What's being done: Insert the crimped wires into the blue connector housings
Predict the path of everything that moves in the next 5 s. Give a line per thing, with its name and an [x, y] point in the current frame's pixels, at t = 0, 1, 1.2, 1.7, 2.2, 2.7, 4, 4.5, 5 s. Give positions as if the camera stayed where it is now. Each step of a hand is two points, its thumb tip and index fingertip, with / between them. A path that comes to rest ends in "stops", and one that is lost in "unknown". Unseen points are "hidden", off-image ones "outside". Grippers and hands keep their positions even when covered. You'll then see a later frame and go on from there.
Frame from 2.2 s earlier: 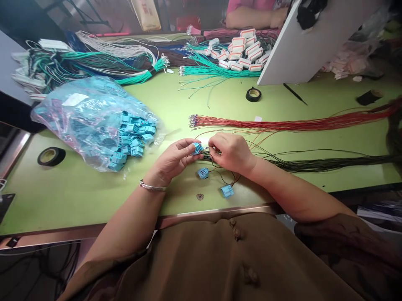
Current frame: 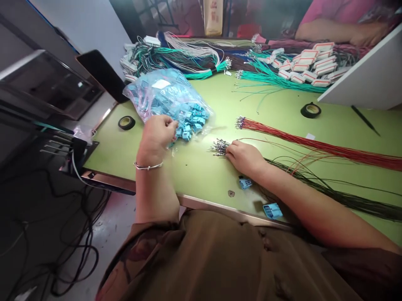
blue connector housing: hidden [233, 144] [236, 145] [236, 148] [236, 150] [239, 153] [236, 145] [238, 148] [239, 150]
left hand: [179, 124]/[181, 128] [240, 139]/[244, 135] [242, 138]/[245, 138] [245, 137]/[240, 146] [252, 140]/[237, 149] [255, 148]/[240, 149] [241, 142]/[243, 137] [247, 150]/[243, 144] [249, 152]/[243, 146]
right hand: [228, 153]/[229, 155] [252, 150]/[250, 154] [252, 150]/[249, 153] [252, 150]/[249, 157] [248, 151]/[245, 158] [248, 155]/[248, 159] [254, 150]/[251, 154] [250, 150]/[247, 154] [251, 154]/[247, 156]

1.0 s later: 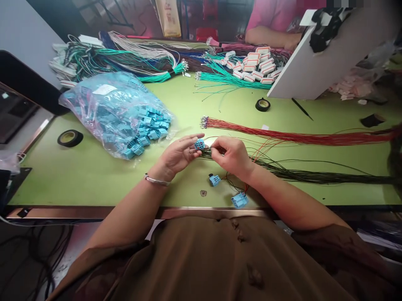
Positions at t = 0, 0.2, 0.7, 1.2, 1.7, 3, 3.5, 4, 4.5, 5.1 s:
blue connector housing: [200, 145] [202, 145] [202, 148] [203, 151] [207, 153] [201, 145] [204, 148] [206, 150] [252, 208] [233, 205]
left hand: [200, 139]/[205, 135] [201, 139]/[206, 138] [203, 137]/[203, 146] [208, 139]/[200, 149] [213, 146]/[204, 149] [201, 143]/[204, 138] [207, 150]/[204, 144] [210, 151]/[206, 146] [230, 238]/[260, 239] [159, 135]/[158, 130]
right hand: [214, 149]/[213, 153] [214, 148]/[213, 152] [214, 149]/[213, 155] [210, 150]/[210, 157] [212, 154]/[213, 158] [216, 148]/[214, 152] [213, 149]/[212, 153] [215, 153]/[212, 155] [202, 162]/[197, 163] [190, 170]/[192, 168]

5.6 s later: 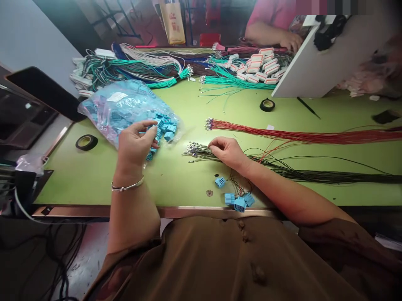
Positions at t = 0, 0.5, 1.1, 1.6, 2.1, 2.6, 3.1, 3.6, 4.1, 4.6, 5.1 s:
blue connector housing: [155, 130] [201, 143] [206, 146] [205, 144] [207, 145] [205, 145] [206, 145] [211, 150] [204, 144] [207, 145] [212, 146]
black crimped wire: [208, 147] [213, 147] [213, 148] [213, 147] [215, 148] [215, 148] [216, 147] [217, 150] [215, 149] hidden hidden
red crimped wire: hidden hidden hidden hidden hidden hidden hidden hidden [219, 125] [220, 135] [222, 149]
left hand: [160, 127]/[161, 124] [200, 136]/[204, 134] [206, 141]/[207, 136] [206, 144]/[207, 136] [210, 148]/[209, 138] [210, 148]/[208, 138] [211, 148]/[209, 139] [216, 154]/[215, 146] [207, 146]/[205, 138] [206, 142]/[205, 138] [212, 146]/[211, 142]
right hand: [211, 148]/[209, 150] [216, 145]/[217, 151] [214, 146]/[217, 153] [215, 147]/[215, 154] [216, 148]/[217, 154] [217, 149]/[218, 150] [219, 149]/[218, 151] [215, 152]/[220, 152] [221, 131]/[219, 131] [224, 135]/[223, 138] [227, 149]/[223, 154]

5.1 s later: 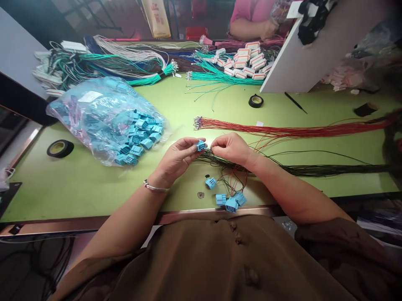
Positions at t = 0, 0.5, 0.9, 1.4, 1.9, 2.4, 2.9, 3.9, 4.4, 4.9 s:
blue connector housing: [201, 146] [205, 147] [205, 147] [204, 146] [204, 147] [209, 150] [245, 184] [247, 208] stops
black crimped wire: hidden hidden hidden hidden hidden hidden hidden [193, 138] [206, 142] [203, 149]
left hand: [199, 147]/[198, 143] [207, 153]/[206, 150] [207, 151]/[203, 145] [205, 150]/[202, 143] [207, 151]/[204, 145] [210, 153]/[206, 146] [237, 207]/[252, 203] [156, 140]/[154, 136] [189, 138]/[192, 132] [193, 137]/[196, 140]
right hand: [215, 149]/[212, 154] [215, 149]/[217, 155] [215, 149]/[214, 151] [218, 148]/[217, 148] [216, 150]/[215, 150] [213, 152]/[213, 152] [222, 139]/[220, 142] [197, 139]/[195, 142] [208, 143]/[209, 148] [205, 150]/[205, 153]

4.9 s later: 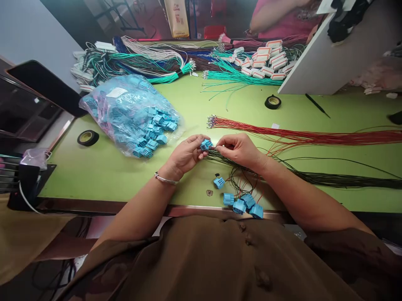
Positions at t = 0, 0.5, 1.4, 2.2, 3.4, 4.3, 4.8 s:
blue connector housing: [206, 145] [209, 144] [209, 145] [209, 144] [216, 154] [213, 144] [215, 149]
red crimped wire: hidden hidden hidden hidden [220, 130] [224, 147] [225, 149]
left hand: [207, 135]/[209, 138] [211, 144]/[213, 139] [214, 146]/[212, 141] [213, 145]/[212, 138] [218, 156]/[218, 149] [214, 148]/[216, 135] [221, 155]/[219, 143]
right hand: [218, 148]/[217, 152] [220, 147]/[220, 151] [223, 145]/[221, 149] [222, 141]/[220, 143] [227, 134]/[226, 137] [227, 147]/[229, 154] [225, 149]/[231, 156]

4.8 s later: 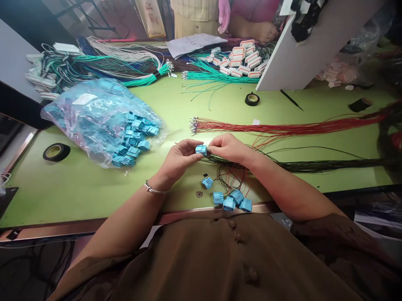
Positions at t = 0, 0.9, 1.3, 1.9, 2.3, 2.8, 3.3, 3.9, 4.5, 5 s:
blue connector housing: [201, 150] [265, 209] [252, 198] stops
blue connector housing: hidden hidden hidden hidden [191, 141] [193, 143] [192, 141] [195, 144] [190, 153] [191, 157]
black crimped wire: hidden hidden hidden [194, 134] [204, 141] [202, 144] [201, 143] [203, 145] [202, 155] hidden
red crimped wire: hidden hidden hidden hidden hidden hidden hidden hidden [212, 128] [197, 128]
left hand: [205, 156]/[202, 144] [233, 240]/[255, 223] [129, 134]/[133, 135] [147, 140]/[145, 135] [192, 141]/[191, 134] [192, 143]/[193, 135] [193, 145]/[189, 134] [197, 147]/[194, 137] [194, 156]/[194, 148] [193, 153]/[195, 151]
right hand: [209, 149]/[216, 155] [219, 132]/[214, 137] [189, 143]/[189, 146] [198, 135]/[197, 139] [207, 140]/[207, 144] [205, 143]/[205, 146] [203, 143]/[202, 146] [206, 144]/[205, 147] [213, 132]/[211, 134] [199, 129]/[200, 131]

